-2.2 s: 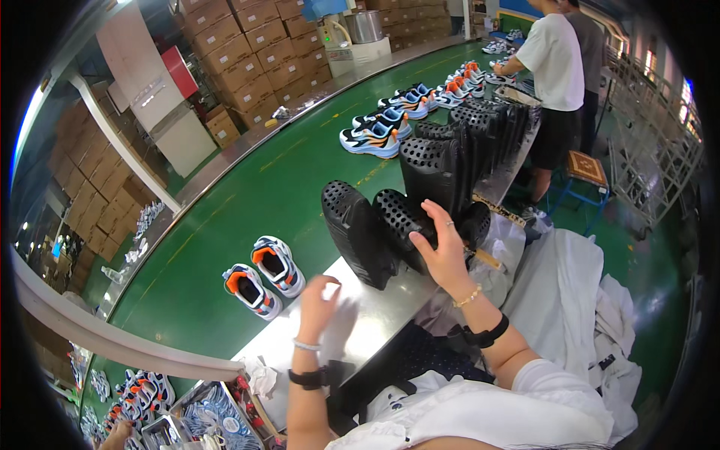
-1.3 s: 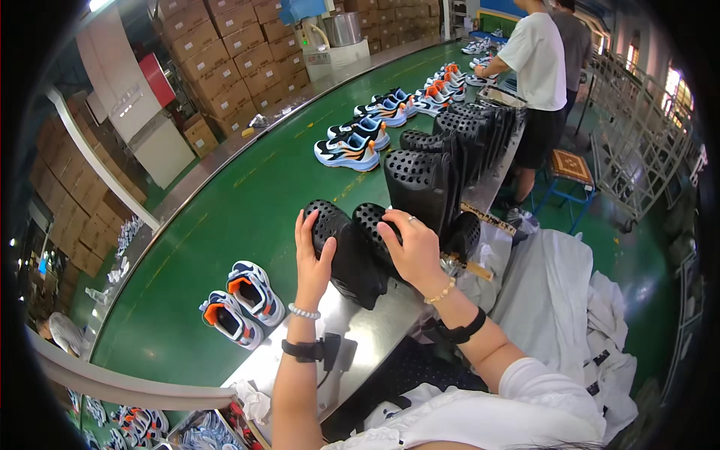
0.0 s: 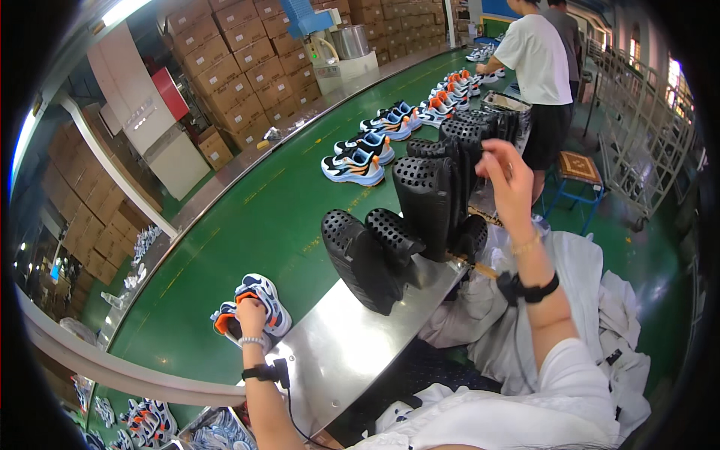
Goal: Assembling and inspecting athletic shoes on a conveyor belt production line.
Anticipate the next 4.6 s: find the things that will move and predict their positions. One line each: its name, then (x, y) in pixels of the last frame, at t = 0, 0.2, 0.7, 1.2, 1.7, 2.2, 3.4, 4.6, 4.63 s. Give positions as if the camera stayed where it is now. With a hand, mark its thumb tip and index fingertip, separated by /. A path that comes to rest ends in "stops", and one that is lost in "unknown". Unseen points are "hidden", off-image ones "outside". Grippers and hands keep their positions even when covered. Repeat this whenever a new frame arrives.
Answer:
black perforated shoe insert: hidden (434, 147) (442, 141) (398, 135) (279, 291) hidden hidden hidden hidden
white and navy sneaker with orange lining: (266, 304) (268, 297) (273, 298) (271, 300) (260, 307) (256, 307) (247, 315) (234, 330) (234, 330)
left hand: (256, 302)/(254, 305) (260, 305)/(256, 305) (287, 305)/(283, 301) (276, 314)/(274, 311) (265, 314)/(255, 303) (289, 327)/(264, 322) (255, 337)/(238, 340) (279, 339)/(278, 344) (278, 339)/(277, 344)
right hand: (481, 159)/(480, 150) (454, 142)/(461, 122) (445, 154)/(453, 136) (441, 166)/(449, 129) (287, 298)/(292, 274) (266, 308)/(269, 306) (330, 371)/(316, 365) (452, 328)/(446, 326) (447, 324)/(441, 318)

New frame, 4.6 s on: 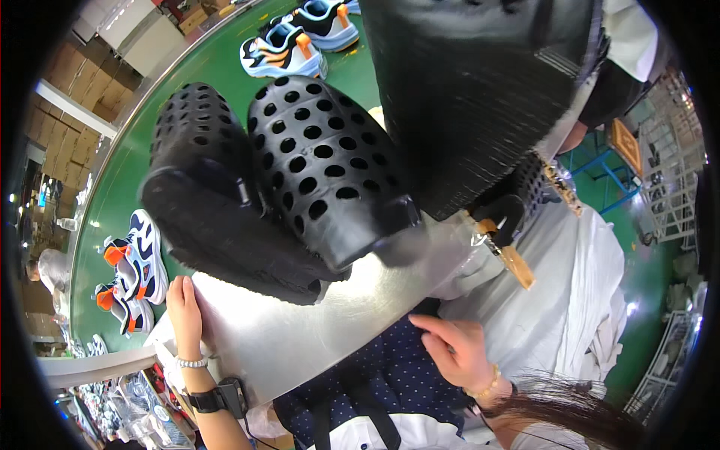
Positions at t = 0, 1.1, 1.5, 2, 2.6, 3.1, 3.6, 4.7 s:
left hand: (185, 282)/(188, 285) (202, 266)/(205, 267) (206, 264)/(209, 264) (214, 263)/(214, 261) (205, 267)/(184, 244) (219, 267)/(180, 238) (222, 264)/(198, 240) (208, 256)/(174, 239)
right hand: (424, 334)/(416, 321) (244, 294)/(232, 266) (203, 219)/(201, 217) (203, 203)/(207, 217) (204, 232)/(205, 234) (203, 245)/(204, 242) (218, 235)/(212, 232) (194, 231)/(195, 204)

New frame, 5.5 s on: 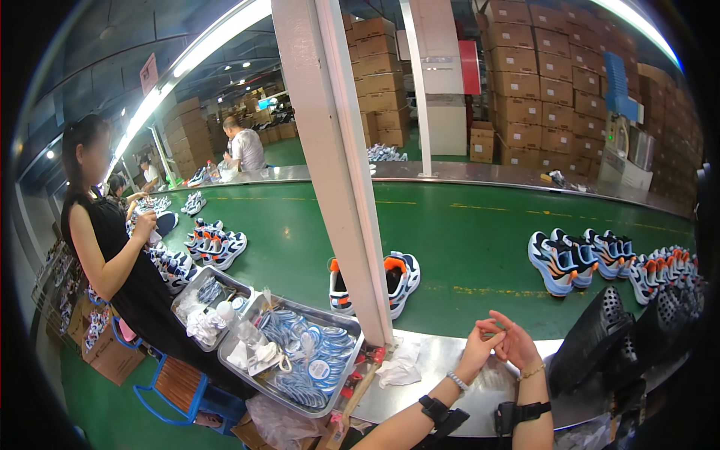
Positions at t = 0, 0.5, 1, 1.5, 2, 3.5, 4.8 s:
left hand: (502, 332)/(497, 324) (506, 333)/(496, 321) (511, 335)/(509, 332) (511, 330)/(512, 335) (512, 331)/(512, 330) (518, 328)/(518, 326) (504, 312)/(509, 312)
right hand: (513, 321)/(490, 312) (511, 320)/(492, 316) (513, 321)/(495, 314) (520, 321)/(501, 311) (539, 322)/(510, 307) (554, 320)/(523, 305) (590, 320)/(556, 307)

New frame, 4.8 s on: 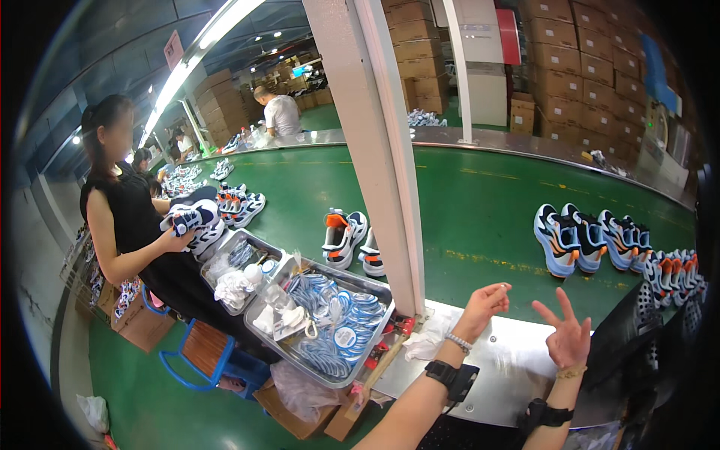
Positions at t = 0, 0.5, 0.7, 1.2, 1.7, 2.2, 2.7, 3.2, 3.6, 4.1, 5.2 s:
light blue and black sneaker: (585, 237) (585, 237) (585, 237) (585, 237) (585, 237) (585, 237) (585, 237) (585, 237) (585, 237) (585, 237) (572, 225)
left hand: (503, 287)/(509, 287) (527, 300)/(532, 299) (534, 312)/(537, 311) (537, 316)/(540, 312) (533, 309)/(539, 307) (536, 313)/(539, 308) (545, 324)/(550, 323) (549, 324)/(552, 321) (547, 319)/(547, 316) (553, 323)/(555, 323) (561, 309)/(561, 312)
right hand: (591, 312)/(556, 289) (578, 298)/(550, 287) (574, 303)/(547, 290) (574, 302)/(542, 286) (575, 304)/(546, 285) (578, 311)/(547, 286) (586, 310)/(551, 285) (575, 313)/(547, 291) (579, 316)/(551, 294) (583, 318)/(554, 297) (570, 239)/(577, 241)

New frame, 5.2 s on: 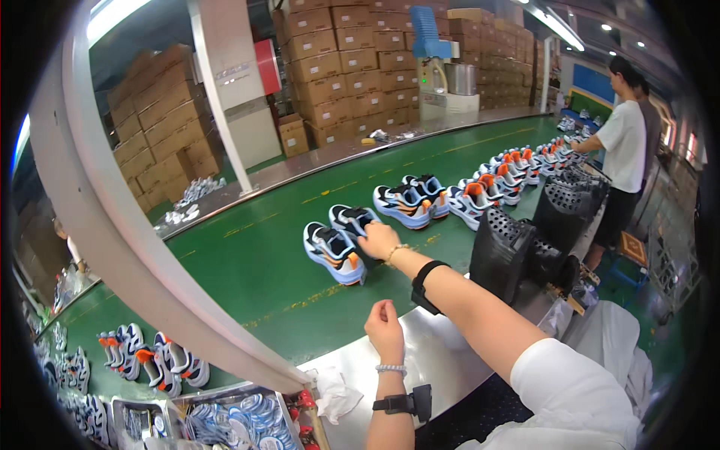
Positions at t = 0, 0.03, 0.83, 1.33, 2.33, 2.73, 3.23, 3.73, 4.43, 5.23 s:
light blue and black sneaker: (354, 226) (354, 225) (340, 273) stops
light blue and black sneaker: (402, 206) (402, 206) (390, 210) (380, 216) (378, 256) stops
light blue and black sneaker: (428, 195) (428, 195) (421, 196) (404, 198) (406, 250) stops
left hand: (386, 302)/(390, 303) (386, 303)/(390, 303) (393, 311)/(394, 308) (394, 311)/(396, 309) (393, 309)/(395, 307) (398, 307)/(401, 306) (432, 321)/(430, 319) (445, 325)/(441, 322) (448, 323)/(444, 322) (449, 315)/(448, 318)
right hand: (360, 238)/(368, 234) (356, 238)/(365, 236) (383, 211)/(387, 197) (397, 225)/(407, 218) (438, 294)/(429, 302) (426, 249)/(406, 264) (415, 259)/(399, 273) (415, 259)/(399, 274) (417, 259)/(403, 274) (419, 257)/(406, 272)

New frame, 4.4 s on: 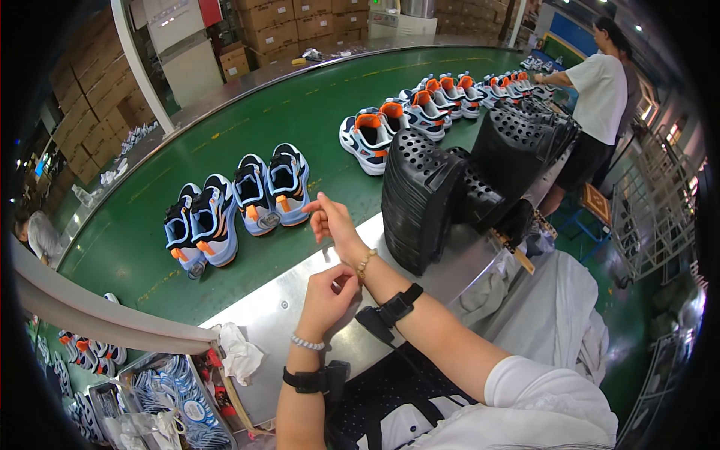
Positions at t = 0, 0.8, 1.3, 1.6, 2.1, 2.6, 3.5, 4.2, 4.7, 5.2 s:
left hand: (356, 282)/(353, 280) (357, 272)/(357, 273) (358, 275)/(362, 276) (363, 274)/(364, 279) (373, 269)/(371, 282) (376, 274)/(372, 272) (375, 274)/(371, 272) (385, 276)/(379, 279) (374, 272)/(367, 274) (370, 272)/(364, 275)
right hand: (316, 194)/(300, 214) (320, 192)/(306, 211) (322, 191)/(309, 209) (327, 188)/(313, 205) (329, 187)/(314, 204) (332, 185)/(315, 204) (330, 187)/(315, 208) (325, 193)/(315, 212) (321, 196)/(313, 215) (319, 199)/(312, 217)

